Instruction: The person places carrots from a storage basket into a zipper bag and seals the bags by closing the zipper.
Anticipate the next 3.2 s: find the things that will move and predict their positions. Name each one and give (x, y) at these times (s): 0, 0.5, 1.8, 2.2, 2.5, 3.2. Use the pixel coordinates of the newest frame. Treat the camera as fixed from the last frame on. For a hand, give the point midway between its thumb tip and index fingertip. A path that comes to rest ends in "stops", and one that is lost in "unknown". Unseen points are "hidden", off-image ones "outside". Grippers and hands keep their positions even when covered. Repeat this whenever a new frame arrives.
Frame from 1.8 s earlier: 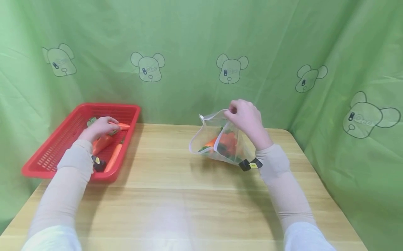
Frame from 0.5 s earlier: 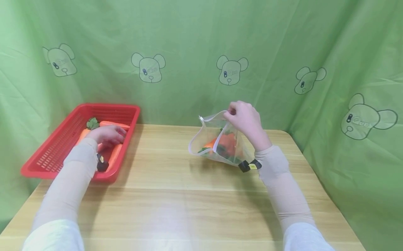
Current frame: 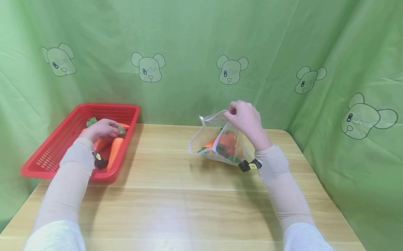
orange carrot with leafy top: (115, 151) (116, 137) (108, 115) (108, 110) (110, 107) hidden
left hand: (133, 133) (125, 117) (99, 101) (97, 97) (98, 94) unknown

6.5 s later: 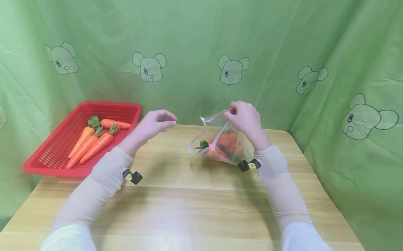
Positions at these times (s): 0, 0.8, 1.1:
left hand: (186, 121) (156, 105) unknown

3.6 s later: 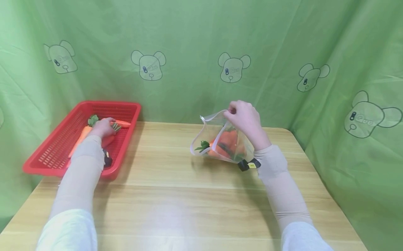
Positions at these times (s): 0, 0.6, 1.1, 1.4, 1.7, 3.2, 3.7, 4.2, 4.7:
orange carrot with green stalks: (106, 141) (105, 136) (102, 130) (104, 127) (106, 122) (118, 98) (131, 96) (150, 100) (175, 103)
left hand: (126, 127) (123, 119) (114, 105) (107, 102) (104, 98) (110, 77) (120, 78) (137, 83) (159, 90)

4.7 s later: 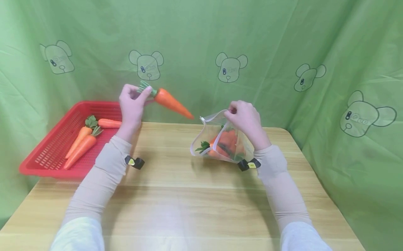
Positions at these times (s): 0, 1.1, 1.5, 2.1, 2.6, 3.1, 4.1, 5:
orange carrot with green stalks: (173, 103) (206, 129) (216, 140) (226, 146) (226, 146) (225, 147) hidden hidden
left hand: (157, 90) (194, 117) (205, 129) (204, 126) (190, 122) (172, 114) (139, 102) (118, 111)

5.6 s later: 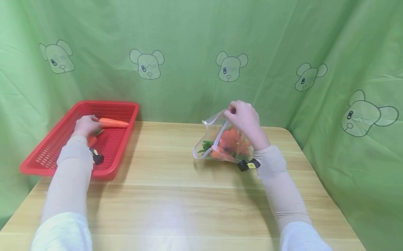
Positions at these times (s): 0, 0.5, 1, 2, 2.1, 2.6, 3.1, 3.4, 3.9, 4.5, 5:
orange carrot with green stalks: (91, 141) (91, 142) (90, 142) (86, 137) (86, 136) (87, 132) (92, 128) (95, 124) (104, 113) (120, 105) (139, 104)
left hand: (112, 124) (113, 131) (113, 137) (111, 119) (111, 117) (109, 110) (109, 100) (110, 93) (112, 80) (123, 73) (140, 75)

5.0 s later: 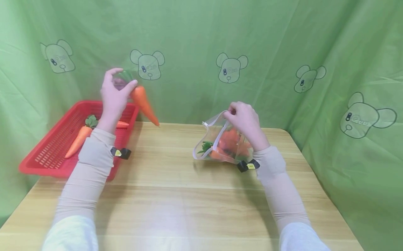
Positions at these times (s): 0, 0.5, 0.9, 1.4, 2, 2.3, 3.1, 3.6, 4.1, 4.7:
clear zipper bag: (224, 139) (223, 139) (223, 139) (223, 139) (225, 139) (225, 139) (224, 139) (229, 138) (233, 124) (229, 133)
orange carrot with green stalks: (144, 105) (165, 109) (184, 115) (199, 127) (212, 136) (215, 135) (225, 138) (231, 143) hidden hidden
left hand: (141, 76) (159, 85) (177, 92) (196, 109) (205, 121) (206, 122) (215, 129) (207, 119) (189, 110) (158, 99)
right hand: (238, 115) (237, 115) (238, 116) (238, 115) (238, 115) (239, 115) (239, 115) (246, 111) (262, 94) (257, 98)

